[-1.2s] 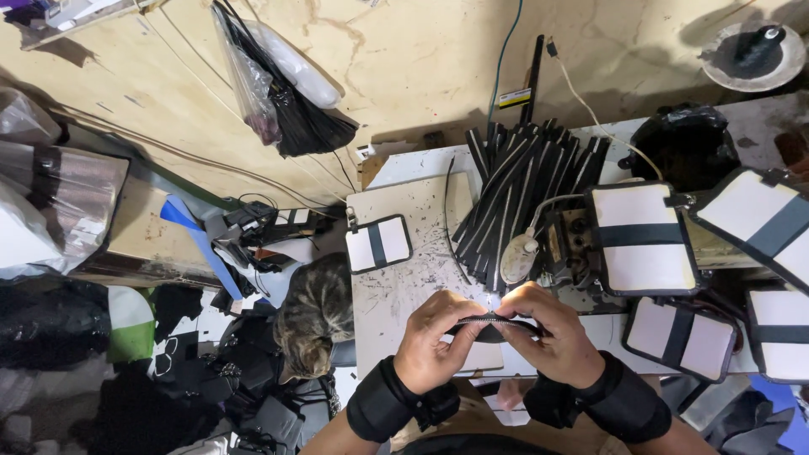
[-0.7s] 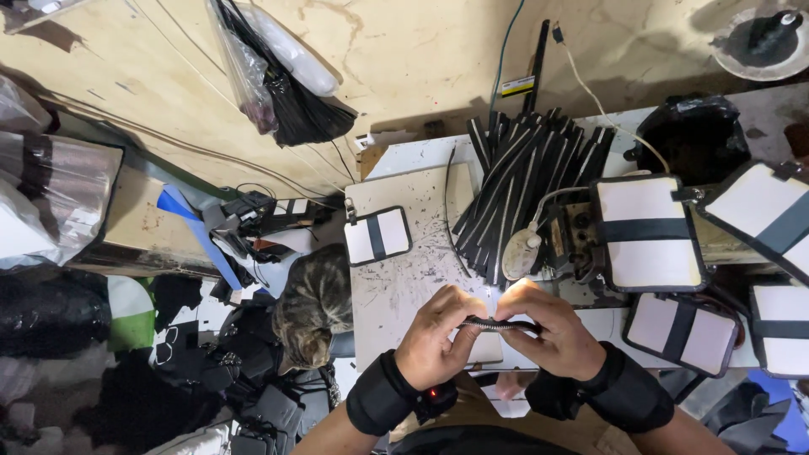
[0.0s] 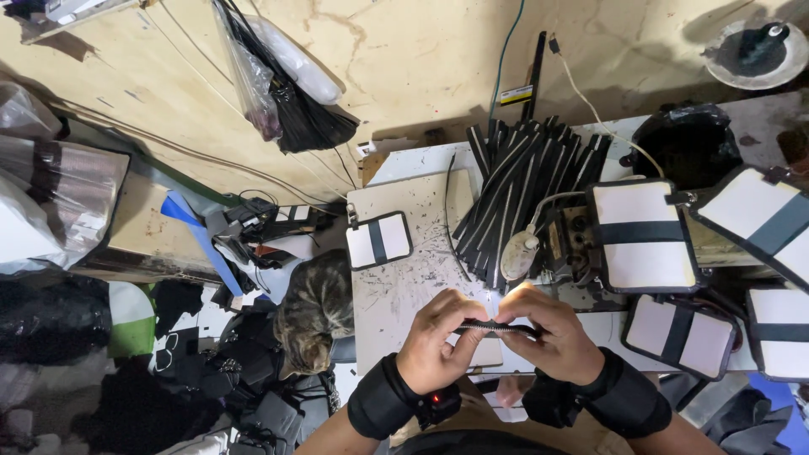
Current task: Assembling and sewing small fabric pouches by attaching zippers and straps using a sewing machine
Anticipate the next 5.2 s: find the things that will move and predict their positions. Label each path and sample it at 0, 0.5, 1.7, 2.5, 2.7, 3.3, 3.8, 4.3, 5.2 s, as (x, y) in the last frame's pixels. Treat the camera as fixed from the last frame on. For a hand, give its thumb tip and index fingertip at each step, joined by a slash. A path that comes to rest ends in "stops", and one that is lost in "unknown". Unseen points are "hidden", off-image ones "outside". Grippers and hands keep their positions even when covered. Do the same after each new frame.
black zippered pouch panel with white lining and strap: (494, 329) (500, 320) (472, 242) (462, 244) (460, 245) (458, 252) (458, 256) (458, 259) (463, 261)
left hand: (483, 323)/(482, 323) (467, 314)/(482, 312) (465, 283)/(470, 279) (458, 288)/(463, 299) (458, 290)/(464, 302) (455, 295)/(463, 302) (456, 300)/(463, 296) (456, 303)/(465, 297) (458, 304)/(466, 305)
right hand: (501, 332)/(498, 323) (500, 320)/(498, 318) (484, 312)/(486, 309) (487, 304)/(492, 302) (488, 305)/(496, 306) (492, 304)/(493, 310) (493, 297)/(494, 308) (495, 297)/(496, 310) (493, 297)/(483, 307)

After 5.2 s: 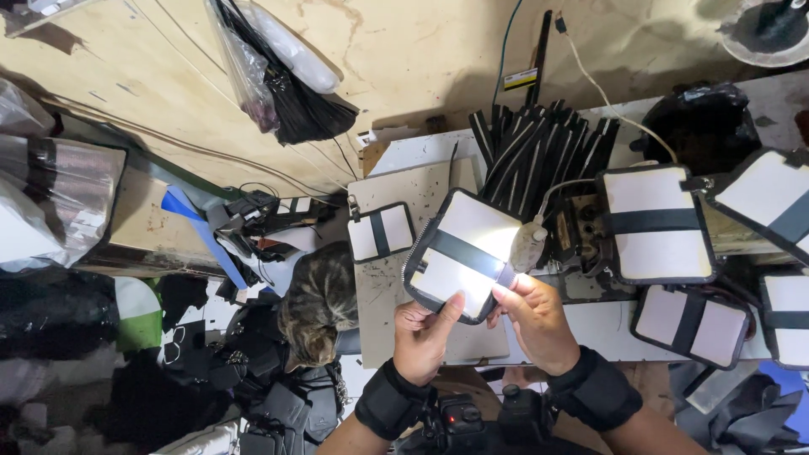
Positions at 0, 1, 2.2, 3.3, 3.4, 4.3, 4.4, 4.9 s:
black zippered pouch panel with white lining and strap: (464, 254) (464, 254) (466, 266) (499, 257) (500, 257) (489, 326) stops
left hand: (459, 298)/(467, 299) (457, 294)/(460, 314) (461, 306)/(467, 292) (475, 311)/(457, 325) (468, 305)/(452, 316) (451, 291)/(457, 291) (453, 289)/(459, 293) (458, 291)/(461, 294)
right hand: (495, 290)/(484, 300) (479, 317)/(470, 298) (495, 300)/(482, 288) (483, 316)/(484, 335) (483, 311)/(489, 325) (500, 292)/(499, 284) (501, 287)/(499, 285) (497, 292)/(501, 299)

